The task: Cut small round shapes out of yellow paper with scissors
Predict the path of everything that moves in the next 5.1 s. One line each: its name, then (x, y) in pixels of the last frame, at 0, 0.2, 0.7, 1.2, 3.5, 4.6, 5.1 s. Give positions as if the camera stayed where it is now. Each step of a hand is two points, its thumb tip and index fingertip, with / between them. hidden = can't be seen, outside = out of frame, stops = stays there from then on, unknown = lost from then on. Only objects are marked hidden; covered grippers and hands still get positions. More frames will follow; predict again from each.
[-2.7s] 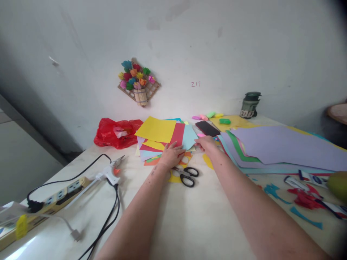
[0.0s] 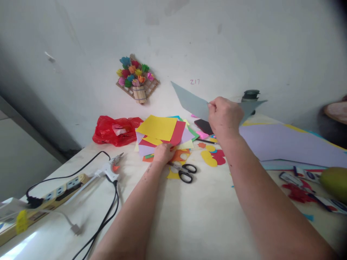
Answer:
light blue paper sheet: (209, 108) (199, 104) (171, 131) (171, 133) (179, 138) stops
black-handled scissors: (183, 170) (183, 170) (183, 170) (183, 170) (204, 153) (171, 145) (161, 147)
left hand: (174, 149)/(172, 148) (179, 150)/(175, 149) (173, 142)/(173, 145) unknown
right hand: (210, 104)/(208, 108) (205, 106)/(202, 109) (181, 136)/(178, 133) (180, 144)/(178, 147) (218, 151)/(210, 150) (180, 151)/(175, 145) (173, 171)/(182, 159)

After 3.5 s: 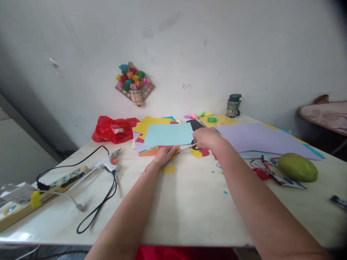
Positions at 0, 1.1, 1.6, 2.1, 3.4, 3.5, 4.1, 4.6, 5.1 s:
black-handled scissors: (191, 146) (163, 139) (155, 142) (152, 143) (164, 145) (163, 146) (162, 144) (180, 142) (189, 143)
yellow paper offcut: (170, 168) (170, 168) (167, 170) (170, 177) (181, 168) (180, 169) (212, 164) (222, 167) (226, 171)
left hand: (177, 147)/(177, 153) (163, 133)/(167, 139) (152, 139)/(157, 139) (148, 140)/(156, 136) (162, 141)/(168, 140) (162, 140)/(168, 140) (161, 140)/(166, 138) (180, 138)/(188, 137) (188, 139)/(196, 139)
right hand: (201, 143)/(195, 143) (170, 144)/(166, 140) (165, 162)/(173, 153) (163, 174)/(161, 161) (178, 158)/(180, 160) (174, 161)/(176, 156) (187, 167)/(186, 163) (188, 179)/(187, 164) (227, 176)/(223, 168)

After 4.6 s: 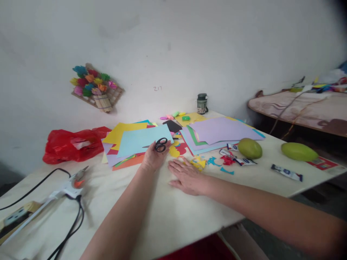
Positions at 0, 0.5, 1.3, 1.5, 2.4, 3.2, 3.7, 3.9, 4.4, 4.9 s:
black-handled scissors: (157, 146) (167, 145) (161, 145) (156, 146) (155, 147) (155, 148) (156, 148) (157, 147) (151, 149) (151, 150)
yellow paper offcut: (198, 162) (207, 163) (221, 163) stops
left hand: (156, 142)/(164, 140) (164, 142)/(172, 141) (160, 140)/(168, 142) (157, 140)/(163, 143) (156, 141)/(162, 144) (156, 140)/(162, 144) (158, 140)/(163, 145) (160, 141)/(161, 148) (152, 140)/(153, 148) (151, 141)/(153, 149)
right hand: (168, 182)/(166, 167) (202, 169)/(199, 163) (188, 160)/(191, 162) (181, 147)/(179, 146) (190, 149)/(189, 144) (197, 146)/(191, 142) (191, 140)/(190, 139) (179, 135)/(180, 138) (169, 153)/(177, 141) (176, 146)/(179, 142)

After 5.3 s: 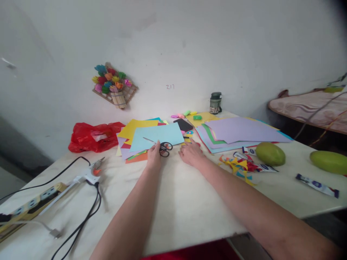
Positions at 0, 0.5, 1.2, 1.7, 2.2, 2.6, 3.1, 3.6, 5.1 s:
light blue paper sheet: (157, 136) (157, 136) (157, 136) (157, 136) (157, 136) (157, 136) (152, 135) (147, 134) (152, 135)
black-handled scissors: (160, 147) (162, 145) (178, 137) (191, 133) (203, 138) (205, 143) stops
left hand: (161, 138)/(162, 146) (167, 139)/(166, 149) (159, 136)/(164, 141) (163, 142)/(166, 143) (160, 142)/(164, 144) (160, 147)/(156, 145) (164, 152)/(144, 144) (162, 151)/(142, 139) (146, 140)/(149, 139)
right hand: (179, 152)/(182, 153) (170, 153)/(166, 145) (180, 141)/(180, 134) (192, 135)/(193, 132) (204, 142)/(205, 140) (189, 138)/(187, 136) unknown

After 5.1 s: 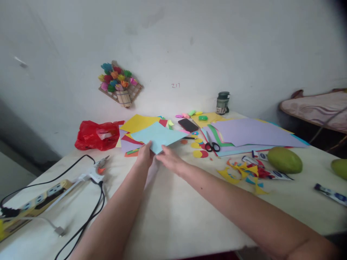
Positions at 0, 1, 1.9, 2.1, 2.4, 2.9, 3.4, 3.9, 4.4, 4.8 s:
light blue paper sheet: (157, 135) (159, 150) stops
yellow paper circle: (197, 154) (197, 154) (197, 154) (197, 154) (197, 154) (197, 154) (198, 154) (186, 153) (181, 155) (179, 154)
red paper circle: (204, 154) (204, 154) (204, 154) (204, 154) (204, 154) (204, 154) (204, 155) (194, 155) (189, 159) (199, 152)
left hand: (150, 140)/(153, 139) (144, 155)/(139, 151) (174, 158)/(173, 151) stops
right hand: (157, 157)/(154, 151) (171, 163)/(170, 153) (202, 151)/(202, 151) (201, 155)/(203, 154) (201, 155)/(200, 153) (200, 155)/(198, 150) (199, 152)/(200, 150) (187, 148)/(188, 149) (185, 156)/(183, 151) (196, 149)/(194, 148)

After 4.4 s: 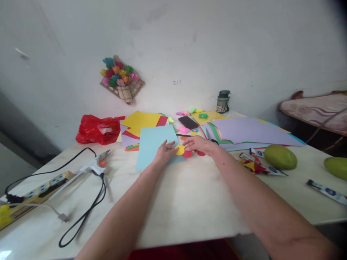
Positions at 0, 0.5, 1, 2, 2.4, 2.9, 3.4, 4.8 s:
red paper circle: (188, 154) (198, 148) (200, 153) stops
left hand: (178, 148)/(178, 152) (176, 146)/(176, 151) (180, 152)/(177, 153) (179, 156)/(176, 154) stops
right hand: (184, 151)/(182, 146) (195, 145)/(193, 144) (186, 148)/(185, 147) (184, 156)/(180, 154) (185, 155)/(181, 154) (185, 154)/(180, 154) (184, 159)/(179, 154) (186, 139)/(187, 137)

